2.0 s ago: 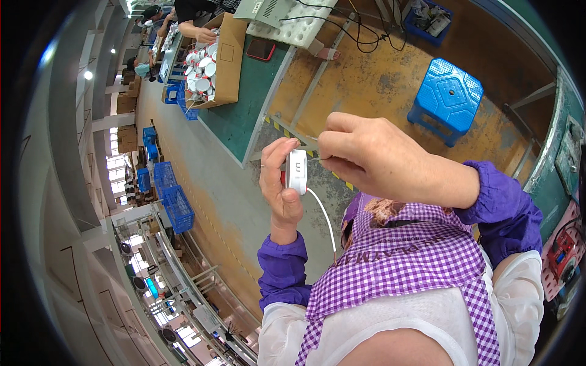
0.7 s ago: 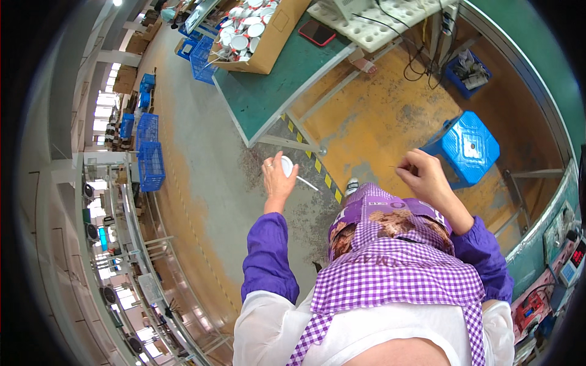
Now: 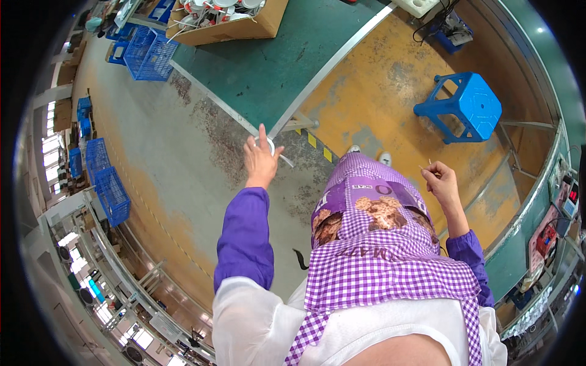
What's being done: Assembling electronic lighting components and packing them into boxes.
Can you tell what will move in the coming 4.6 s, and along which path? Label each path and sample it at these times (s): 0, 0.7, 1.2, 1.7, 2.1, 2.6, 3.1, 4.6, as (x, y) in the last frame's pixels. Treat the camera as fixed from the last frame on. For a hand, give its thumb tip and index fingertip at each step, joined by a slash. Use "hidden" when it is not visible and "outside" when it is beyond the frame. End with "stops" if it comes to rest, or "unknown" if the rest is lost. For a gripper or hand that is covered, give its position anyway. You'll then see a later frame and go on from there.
white round downlight with cable: (266, 146) (266, 142) (264, 177) (237, 165) (246, 163) (174, 177) (151, 185) (197, 182)
metal tweezers: (427, 166) (428, 176) (368, 165) (289, 171) (282, 169) (286, 165) (289, 170) (235, 170)
left hand: (277, 145)/(257, 122) (270, 140)/(249, 120) (295, 193)/(245, 157) (273, 176)/(221, 147) (279, 171)/(233, 140) (181, 211)/(161, 136) (107, 217)/(142, 135) (248, 192)/(172, 147)
right hand: (427, 171)/(429, 176) (426, 179)/(428, 184) (366, 176)/(368, 174) (299, 182)/(300, 176) (296, 179)/(298, 175) (301, 177)/(302, 171) (302, 182)/(304, 177) (269, 199)/(265, 192)

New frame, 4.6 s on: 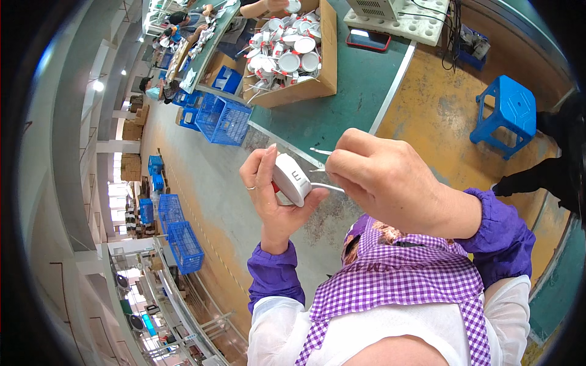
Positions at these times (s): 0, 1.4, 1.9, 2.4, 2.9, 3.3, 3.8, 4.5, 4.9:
white round downlight with cable: (291, 179) (356, 206) (361, 208) (364, 208) (371, 209) (382, 205) (383, 206) (382, 216) (381, 215)
metal tweezers: (321, 160) (371, 205) (378, 205) (379, 206) (385, 207) (403, 221) (406, 223) (399, 212) (397, 210)
left hand: (330, 191)/(275, 150) (366, 216)/(350, 188) (373, 223)/(357, 187) (374, 221)/(359, 188) (368, 214)/(366, 202) (386, 220)/(389, 213) (385, 223)/(391, 220) (389, 222)/(385, 209) (387, 218)/(383, 207)
right hand: (346, 183)/(343, 173) (379, 216)/(380, 208) (383, 215)/(386, 210) (389, 221)/(390, 214) (395, 224)/(395, 214) (401, 230)/(402, 215) (403, 231)/(403, 217) (402, 220)/(407, 216) (399, 217)/(404, 214)

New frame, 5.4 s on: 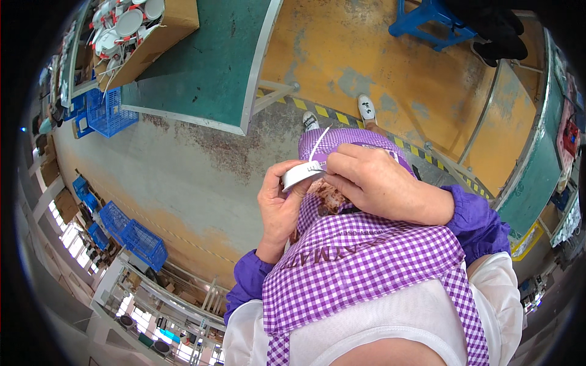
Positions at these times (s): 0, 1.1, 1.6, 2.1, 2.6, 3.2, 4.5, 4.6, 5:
white round downlight with cable: (302, 175) (303, 181) (312, 186) (312, 183) (266, 150) (228, 136) (218, 188) (217, 189) (224, 177)
metal tweezers: (322, 169) (320, 169) (339, 189) (337, 182) (355, 170) (353, 156) (317, 171) (316, 173) (313, 160)
left hand: (310, 180)/(301, 164) (315, 184)/(299, 174) (321, 189)/(316, 191) (314, 188)/(311, 183) (246, 147)/(250, 135) (221, 141)/(223, 140) (226, 178)/(232, 171) (224, 178)/(231, 171) (232, 167)/(237, 158)
right hand: (333, 183)/(339, 173) (337, 196)/(331, 185) (347, 196)/(342, 184) (343, 191)/(342, 182) (359, 164)/(365, 162) (353, 165)/(359, 163) (322, 171)/(328, 167) (321, 173)/(327, 168) (320, 163)/(325, 157)

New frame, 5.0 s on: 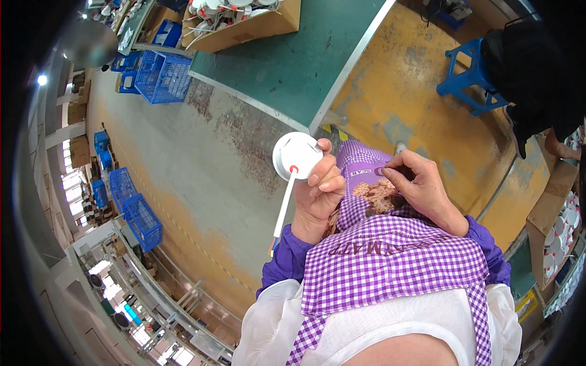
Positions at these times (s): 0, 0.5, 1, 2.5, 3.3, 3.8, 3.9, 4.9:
white round downlight with cable: (298, 156) (330, 142) (389, 159) (423, 1) outside outside (448, 8) (480, 229)
metal tweezers: (381, 168) (413, 165) (453, 184) (473, 41) hidden hidden hidden hidden
left hand: (308, 150)/(320, 142) (339, 142)/(360, 138) (391, 152)/(405, 159) outside/(429, 3) outside outside/(448, 1) outside/(456, 11) (491, 221)/(480, 231)
right hand: (387, 172)/(392, 169) (415, 171)/(416, 166) (463, 181)/(464, 175) (471, 42)/(470, 43) (443, 59)/(444, 62) (465, 91)/(464, 93) (462, 107)/(461, 109) (419, 236)/(418, 234)

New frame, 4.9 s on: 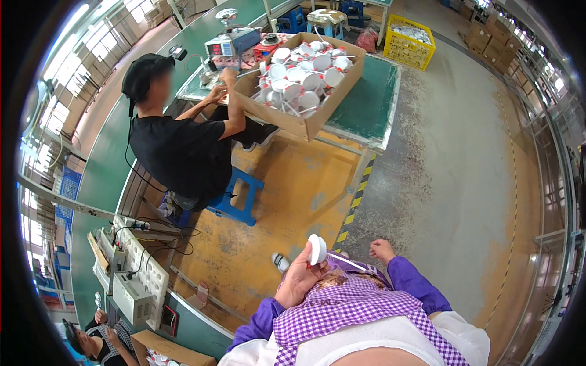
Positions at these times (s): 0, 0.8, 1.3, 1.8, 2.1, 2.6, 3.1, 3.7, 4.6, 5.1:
white round downlight with cable: (317, 249) (377, 175) (364, 137) (307, 132) (270, 113) (251, 125) (328, 126) (335, 118) (369, 112) (363, 119)
large cardboard box: (300, 84) (300, 84) (300, 84) (300, 84) (309, 82) (308, 91) (349, 60) (359, 44) (350, 27) (354, 32)
pile of white downlights: (302, 76) (302, 76) (302, 76) (302, 76) (307, 78) (306, 85) (347, 53) (345, 55) (320, 55) (320, 60)
left hand: (306, 241)/(320, 245) (369, 167)/(379, 172) (353, 126)/(364, 129) (285, 106)/(293, 111) (256, 94)/(264, 97) (258, 105)/(256, 114) (329, 110)/(334, 109) (312, 98)/(330, 100) (345, 95)/(361, 97) (351, 101)/(360, 104)
right hand: (370, 246)/(369, 246) (400, 229)/(399, 229) (403, 165)/(401, 165) (383, 91)/(380, 93) (357, 69)/(361, 75) (359, 75)/(362, 78) (380, 14)/(383, 14) (372, 1)/(375, 3) outside (335, 5)/(336, 3)

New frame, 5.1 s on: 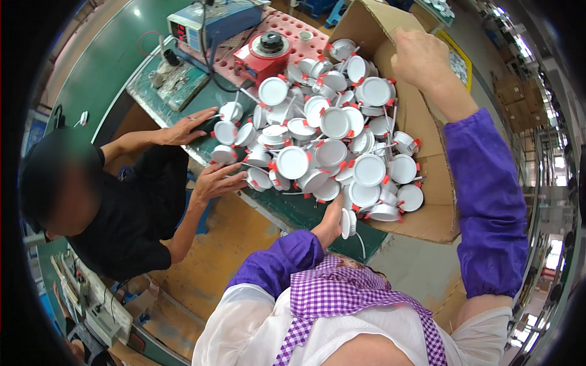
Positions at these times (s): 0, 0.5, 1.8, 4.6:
white round downlight with cable: (348, 223) (327, 220) (307, 206) (306, 205)
large cardboard box: (407, 128) (430, 130) (457, 82) hidden
left hand: (344, 192)/(354, 195) (328, 189)/(342, 199) (340, 191)/(343, 203) (332, 191)/(334, 187)
right hand: (408, 53)/(411, 45) (460, 63)/(458, 61) (538, 87)/(542, 66) unknown

